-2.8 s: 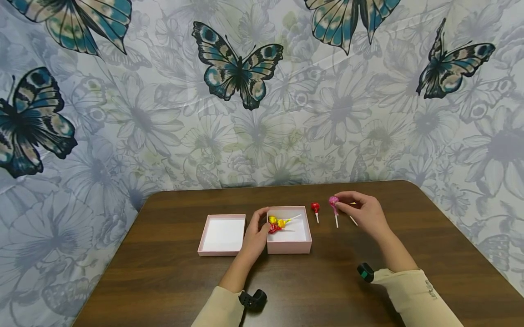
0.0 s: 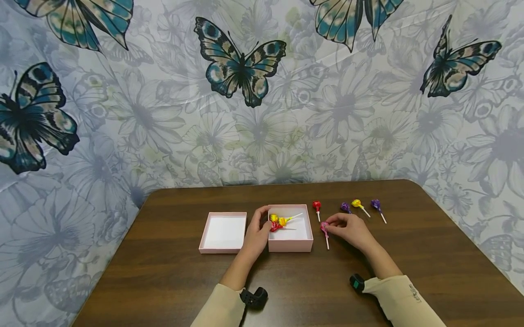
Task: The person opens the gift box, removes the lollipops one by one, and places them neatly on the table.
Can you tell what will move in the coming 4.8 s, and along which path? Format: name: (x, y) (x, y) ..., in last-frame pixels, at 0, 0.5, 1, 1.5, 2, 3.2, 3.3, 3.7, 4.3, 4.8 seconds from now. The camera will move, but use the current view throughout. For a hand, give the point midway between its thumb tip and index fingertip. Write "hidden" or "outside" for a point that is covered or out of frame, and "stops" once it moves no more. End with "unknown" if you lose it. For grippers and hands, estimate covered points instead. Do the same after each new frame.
right hand: (326, 227) (326, 227) (326, 226) (328, 222) (325, 211) (287, 210) (285, 212) (278, 220) (274, 227) (274, 230)

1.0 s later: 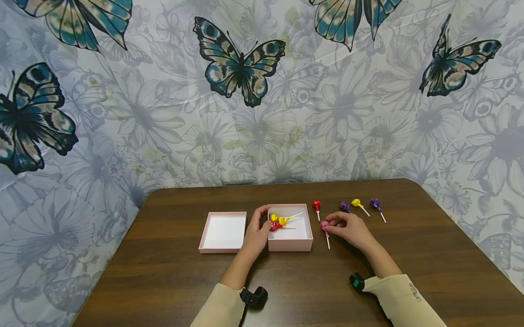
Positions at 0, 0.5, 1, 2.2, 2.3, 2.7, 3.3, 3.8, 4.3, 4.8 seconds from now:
right hand: (326, 225) (327, 222) (325, 210) (286, 210) (284, 212) (278, 219) (274, 227) (274, 229) stops

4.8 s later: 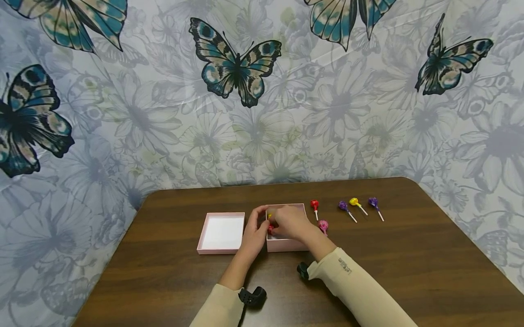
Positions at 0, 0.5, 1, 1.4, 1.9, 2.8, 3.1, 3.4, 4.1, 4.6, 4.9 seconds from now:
red lollipop: (271, 231) (272, 225) (276, 215) (283, 205) (311, 198) (342, 210) (345, 218) (345, 223) (343, 226) stops
right hand: (272, 232) (270, 229) (274, 216) (282, 207) (311, 198) (345, 208) (347, 216) (347, 219) stops

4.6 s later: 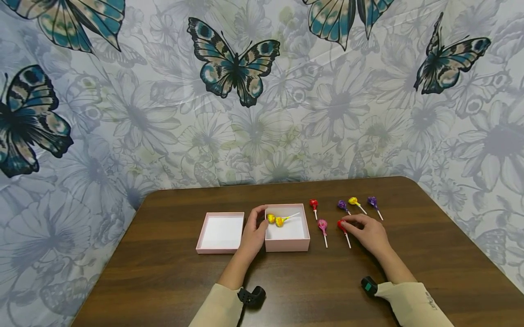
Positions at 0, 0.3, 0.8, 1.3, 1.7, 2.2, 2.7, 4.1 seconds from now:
right hand: (343, 223) (345, 220) (353, 209) (330, 196) (310, 192) (285, 204) (278, 216) (276, 223)

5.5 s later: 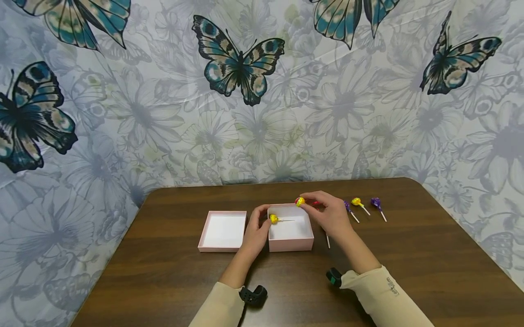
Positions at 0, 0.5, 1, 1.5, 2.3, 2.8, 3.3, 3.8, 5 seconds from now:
yellow lollipop: (300, 202) (326, 199) (356, 203) (365, 218) (367, 226) stops
right hand: (301, 203) (329, 200) (360, 204) (368, 217) (370, 225) (369, 226) (368, 225) (373, 223) (329, 198)

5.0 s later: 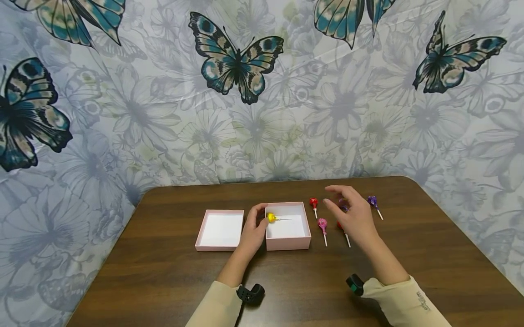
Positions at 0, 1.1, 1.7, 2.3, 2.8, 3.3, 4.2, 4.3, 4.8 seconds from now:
yellow lollipop: (272, 218) (272, 218) (272, 218) (271, 219) (271, 221) (271, 220) (284, 205) (289, 205) (322, 197)
right hand: (326, 197) (278, 214) (273, 217) (269, 220) (270, 222) (270, 222) (284, 206) (289, 206) (323, 199)

